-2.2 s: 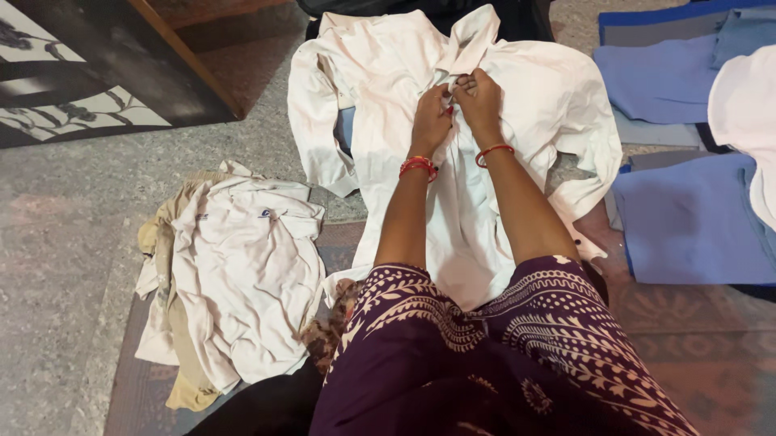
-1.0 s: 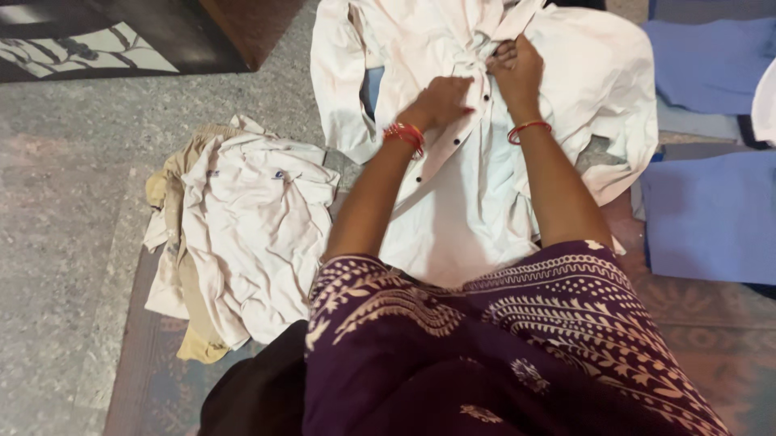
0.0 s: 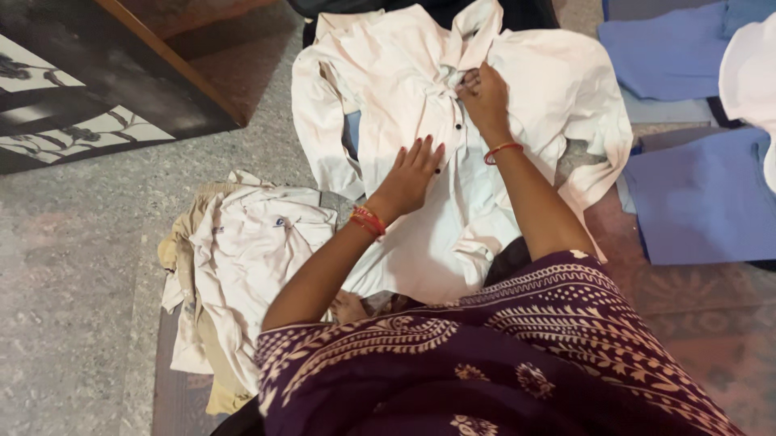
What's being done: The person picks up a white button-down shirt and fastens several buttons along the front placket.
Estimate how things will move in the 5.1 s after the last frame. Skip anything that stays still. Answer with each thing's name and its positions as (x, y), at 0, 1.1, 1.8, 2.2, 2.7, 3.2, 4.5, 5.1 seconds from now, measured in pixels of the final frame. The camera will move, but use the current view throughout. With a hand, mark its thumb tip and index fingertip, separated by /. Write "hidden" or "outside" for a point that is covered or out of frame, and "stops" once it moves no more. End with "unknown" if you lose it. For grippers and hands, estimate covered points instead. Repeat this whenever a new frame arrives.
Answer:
white button-down shirt: (458, 157) (460, 158) (464, 137) (458, 143) (449, 128) (438, 129) (461, 119) (458, 121)
left hand: (424, 181)/(438, 142) (440, 172)/(444, 136) (446, 64)/(436, 37) (391, 46)/(379, 26) (342, 31)/(341, 33) (376, 71)/(365, 48) (457, 94)/(450, 90) (447, 82)/(447, 82)
right hand: (458, 88)/(469, 78) (464, 89)/(474, 83) (471, 85)/(481, 70) (512, 49)/(519, 40) (528, 13)/(532, 14) (460, 65)/(462, 39) (489, 92)/(486, 83) (490, 101)/(488, 92)

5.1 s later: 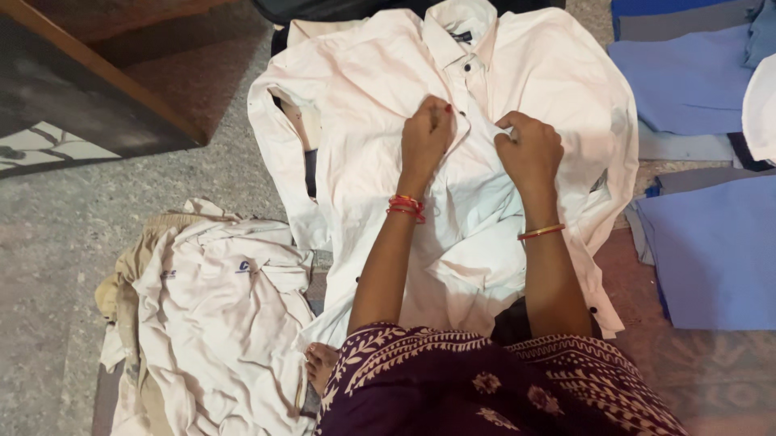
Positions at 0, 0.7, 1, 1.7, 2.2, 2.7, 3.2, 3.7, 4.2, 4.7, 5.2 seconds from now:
left hand: (452, 112)/(451, 110) (456, 123)/(452, 114) (457, 123)/(453, 115) (474, 107)/(471, 106) stops
right hand: (503, 137)/(501, 124) (499, 132)/(488, 101) (494, 131)/(484, 104) (486, 124)/(490, 104) (487, 120)/(486, 109) (490, 113)/(497, 103) (489, 112)/(498, 109) (483, 118)/(491, 116) stops

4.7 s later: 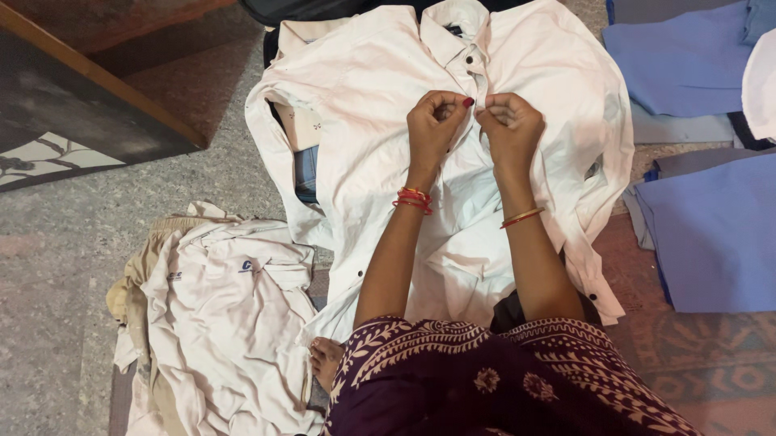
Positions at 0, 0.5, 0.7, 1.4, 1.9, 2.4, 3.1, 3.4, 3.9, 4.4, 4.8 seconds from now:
left hand: (467, 104)/(465, 102) (467, 105)/(464, 104) (466, 105)/(464, 104) (459, 104)/(461, 102) (457, 103)/(460, 104) (451, 109)/(441, 83) (454, 106)/(439, 86) (453, 104)/(434, 95) (457, 104)/(440, 99) (459, 107)/(441, 106) (453, 100)/(434, 95)
right hand: (479, 110)/(484, 103) (476, 110)/(480, 104) (476, 110)/(481, 104) (478, 109)/(473, 103) (468, 113)/(471, 105) (464, 113)/(469, 108) (462, 112)/(468, 109) (465, 111)/(470, 109) (469, 108)/(473, 106) (474, 106)/(471, 106) (466, 113)/(465, 98)

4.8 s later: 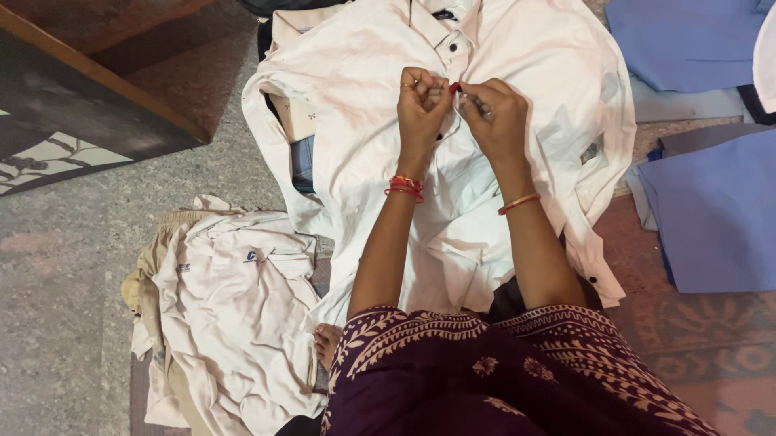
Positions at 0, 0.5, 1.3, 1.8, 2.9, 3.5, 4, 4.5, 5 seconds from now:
white button-down shirt: (453, 142) (453, 142) (460, 134) (459, 140) (469, 137) stops
left hand: (451, 87)/(432, 83) (445, 83)/(430, 82) (449, 107)/(444, 108) (442, 144)/(442, 131) (466, 118)/(462, 111) (463, 114)/(460, 109) stops
right hand: (465, 99)/(463, 84) (462, 124)/(473, 107) (499, 104)/(504, 97) (490, 124)/(504, 118) (479, 123)/(481, 110) (470, 119)/(474, 114) (473, 105)/(480, 104) (475, 111)/(474, 107) (474, 112)/(473, 107)

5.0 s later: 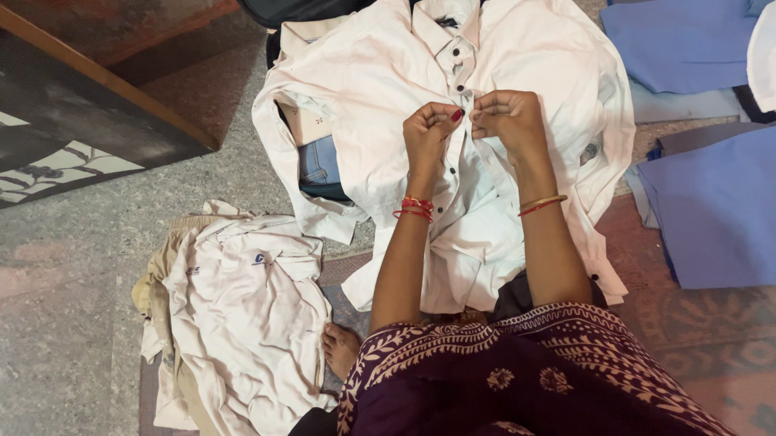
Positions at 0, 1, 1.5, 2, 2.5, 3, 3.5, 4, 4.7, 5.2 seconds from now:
white button-down shirt: (467, 137) (465, 135) (460, 136) (456, 136) (458, 135) (462, 135) (460, 131) (457, 128) (432, 90) (430, 106)
left hand: (458, 117)/(456, 110) (454, 112)/(452, 109) (453, 108)/(453, 112) (443, 107)/(447, 111) (452, 105)/(453, 108) (449, 106)/(447, 91) (358, 65)/(331, 39) (318, 52)/(306, 40) (302, 50)/(267, 27) (388, 161)/(384, 137)
right hand: (475, 114)/(474, 110) (464, 115)/(466, 110) (457, 113)/(462, 110) (454, 115)/(457, 113) (464, 108)/(465, 111) (493, 96)/(491, 82) (505, 64)/(514, 44) outside outside (454, 120)/(453, 103)

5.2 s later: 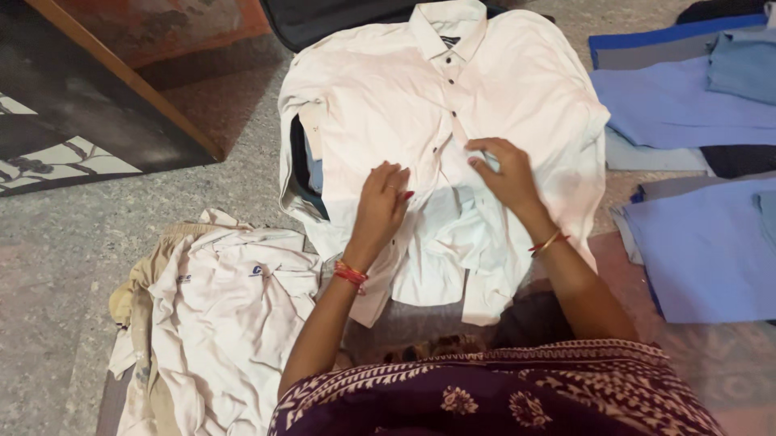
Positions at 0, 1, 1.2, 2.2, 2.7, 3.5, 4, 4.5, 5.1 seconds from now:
white button-down shirt: (451, 145) (459, 168) (462, 169) (468, 161) (472, 163) (469, 162) stops
left hand: (406, 192)/(406, 170) (435, 201)/(442, 189) (448, 209)/(458, 197) (468, 179)/(465, 178) (467, 181)/(466, 180) (465, 182)/(463, 179) (459, 183)/(462, 177) (460, 174)/(461, 178) (455, 173)/(455, 175)
right hand: (471, 161)/(471, 145) (491, 163)/(495, 159) (484, 177)/(487, 168) (479, 187)/(483, 183) (478, 187)/(481, 181) (481, 187)/(478, 180) (474, 181)/(475, 179) (468, 183)/(475, 178) (475, 179)/(473, 176)

